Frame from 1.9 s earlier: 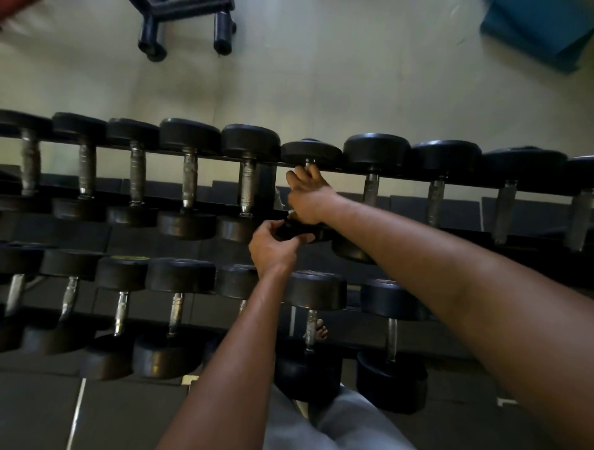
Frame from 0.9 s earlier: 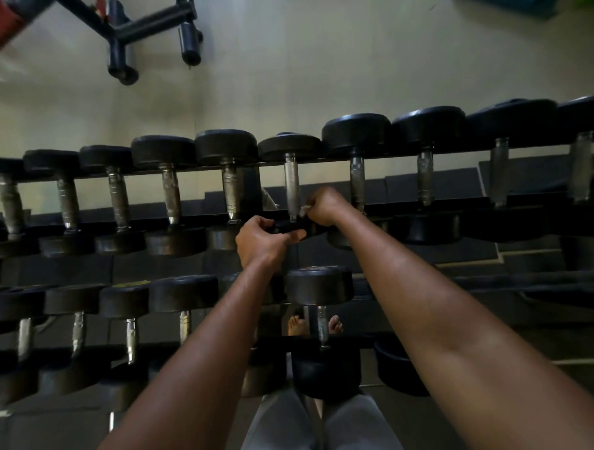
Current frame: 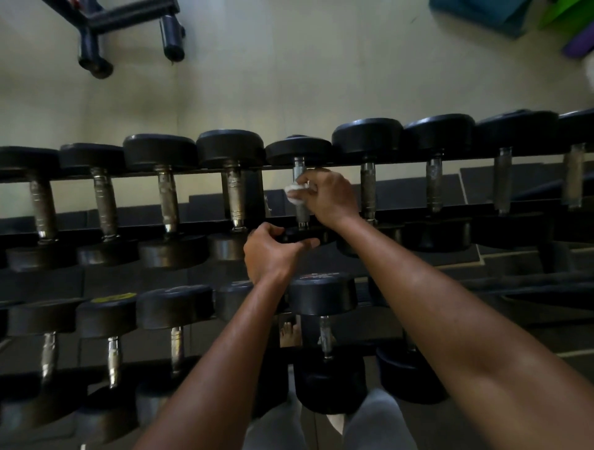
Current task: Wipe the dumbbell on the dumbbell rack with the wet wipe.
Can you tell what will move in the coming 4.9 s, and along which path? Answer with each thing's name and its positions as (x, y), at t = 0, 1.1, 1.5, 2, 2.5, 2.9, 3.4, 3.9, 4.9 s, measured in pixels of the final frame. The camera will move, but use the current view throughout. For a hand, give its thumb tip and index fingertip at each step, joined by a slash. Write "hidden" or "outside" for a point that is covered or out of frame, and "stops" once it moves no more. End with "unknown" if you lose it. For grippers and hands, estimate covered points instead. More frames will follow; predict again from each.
small white wet wipe: (295, 193) (299, 172) (308, 172) (311, 174) (311, 211) (282, 176) (291, 221) (316, 179) (303, 171)
left hand: (317, 238)/(286, 232) (318, 238)/(289, 232) (318, 239)/(290, 234) (317, 241)/(288, 235) (317, 238)/(287, 233) (315, 242)/(282, 229) (316, 248)/(283, 253) (331, 242)/(288, 237) (319, 239)/(292, 236)
right hand: (290, 189)/(299, 181) (296, 169)/(303, 169) (308, 167)/(311, 166) (309, 169)/(310, 171) (308, 213)/(312, 213) (288, 170)/(285, 175) (293, 214)/(286, 214) (320, 173)/(317, 167) (300, 168)/(305, 167)

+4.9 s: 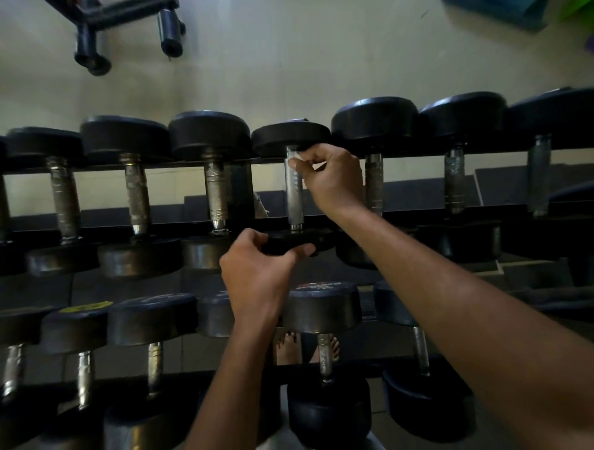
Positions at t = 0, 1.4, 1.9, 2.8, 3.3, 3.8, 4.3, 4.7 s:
small white wet wipe: (295, 162) (308, 209) (307, 192) (272, 168) (280, 209) (293, 213) (417, 199) (429, 201)
left hand: (313, 244)/(280, 241) (307, 240)/(266, 236) (310, 244)/(269, 239) (307, 252)/(269, 245) (304, 251)/(265, 247) (307, 249)/(267, 245) (397, 245)/(353, 232) (408, 253)/(365, 234)
right hand: (292, 158)/(298, 158) (305, 200)/(307, 204) (308, 199)/(299, 189) (277, 160)/(280, 166) (278, 202)/(269, 203) (291, 210)/(289, 199) (417, 206)/(416, 190) (429, 208)/(431, 192)

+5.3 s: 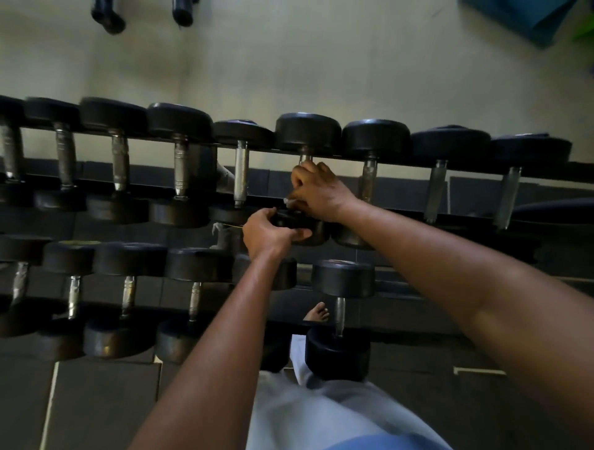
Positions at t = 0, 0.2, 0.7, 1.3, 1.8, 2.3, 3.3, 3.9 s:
small white wet wipe: (288, 201) (295, 202) (313, 205) (313, 204) (302, 195) (295, 175) (311, 159) (306, 157)
left hand: (310, 230)/(282, 213) (310, 230)/(276, 210) (309, 231)/(279, 210) (308, 232)/(281, 213) (309, 230)/(277, 209) (308, 227)/(274, 206) stops
right hand: (289, 202)/(297, 200) (288, 195)/(289, 183) (315, 209)/(316, 209) (311, 203)/(310, 201) (302, 195)/(304, 189) (296, 173)/(297, 170) (313, 156)/(317, 161) (307, 157)/(312, 158)

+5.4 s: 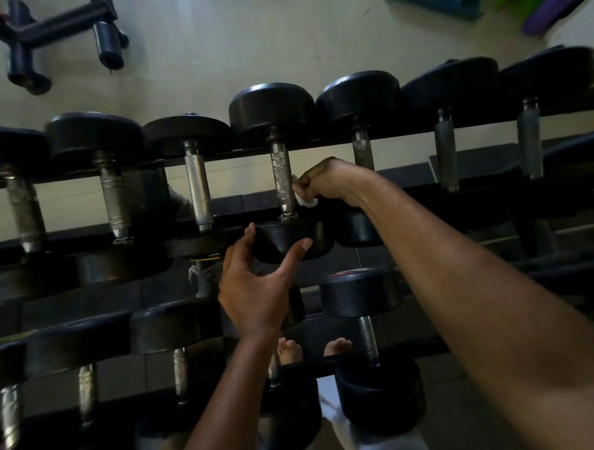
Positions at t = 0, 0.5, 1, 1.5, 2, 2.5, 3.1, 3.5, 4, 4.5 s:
small white wet wipe: (305, 197) (257, 158) (266, 171) (274, 210) (344, 168) (409, 175) (358, 199) (370, 196) (386, 191) (390, 189)
left hand: (305, 241)/(253, 222) (296, 241)/(249, 229) (292, 248)/(251, 237) (290, 249)/(254, 240) (324, 241)/(289, 223) (411, 220)/(358, 201) stops
right hand: (299, 191)/(304, 200) (266, 150)/(256, 154) (266, 163)/(259, 166) (280, 210)/(269, 215) (348, 169)/(343, 157) (414, 173)/(406, 164) (364, 196)/(361, 193) (372, 193)/(372, 189) (384, 194)/(386, 194) (392, 186)/(383, 188)

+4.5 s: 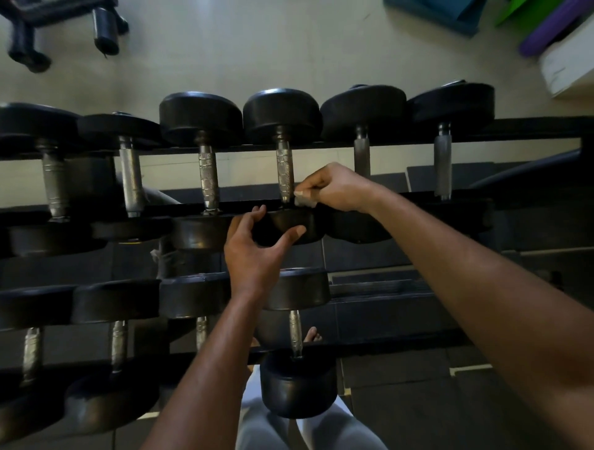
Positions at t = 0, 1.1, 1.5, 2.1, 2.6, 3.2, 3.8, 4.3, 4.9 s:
small white wet wipe: (303, 197) (278, 143) (274, 151) (268, 151) (296, 148) (295, 161) (283, 162) (266, 154) (264, 204)
right hand: (304, 194)/(298, 195) (279, 142)/(280, 135) (282, 152)/(272, 138) (264, 145)/(270, 148) (291, 143)/(295, 144) (295, 156)/(291, 155) (282, 165)/(286, 162) (284, 149)/(259, 141) (272, 195)/(270, 193)

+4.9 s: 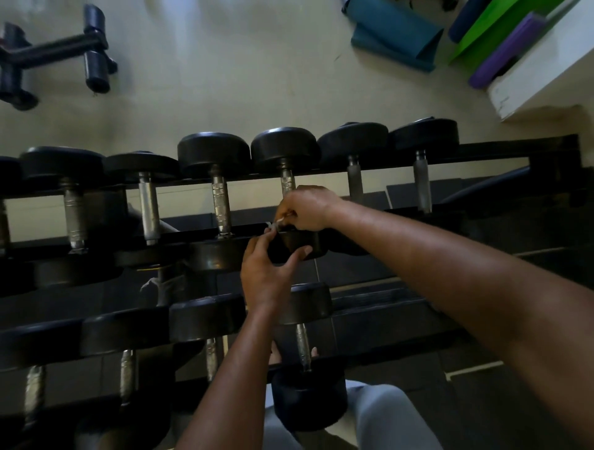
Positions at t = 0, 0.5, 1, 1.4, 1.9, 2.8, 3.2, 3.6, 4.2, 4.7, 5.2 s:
small white wet wipe: (274, 225) (366, 183) (372, 188) (365, 196) (362, 198) (359, 213) (365, 210) (360, 205) (357, 211) (356, 168) (339, 171)
left hand: (308, 247)/(277, 228) (391, 233)/(349, 215) (394, 228)/(343, 218) (392, 231)/(343, 219) (393, 230)/(344, 219) (391, 229)/(349, 220) (391, 230)/(350, 221) (395, 231)/(345, 220) (396, 230)/(348, 216) (396, 229)/(346, 218) (402, 228)/(347, 218)
right hand: (281, 218)/(278, 216) (368, 183)/(366, 175) (376, 192)/(368, 182) (372, 199)/(363, 191) (369, 201)/(360, 194) (365, 211)/(363, 209) (368, 213)/(366, 211) (366, 205)/(364, 204) (369, 210)/(358, 204) (364, 166)/(355, 165) (345, 168)/(344, 174)

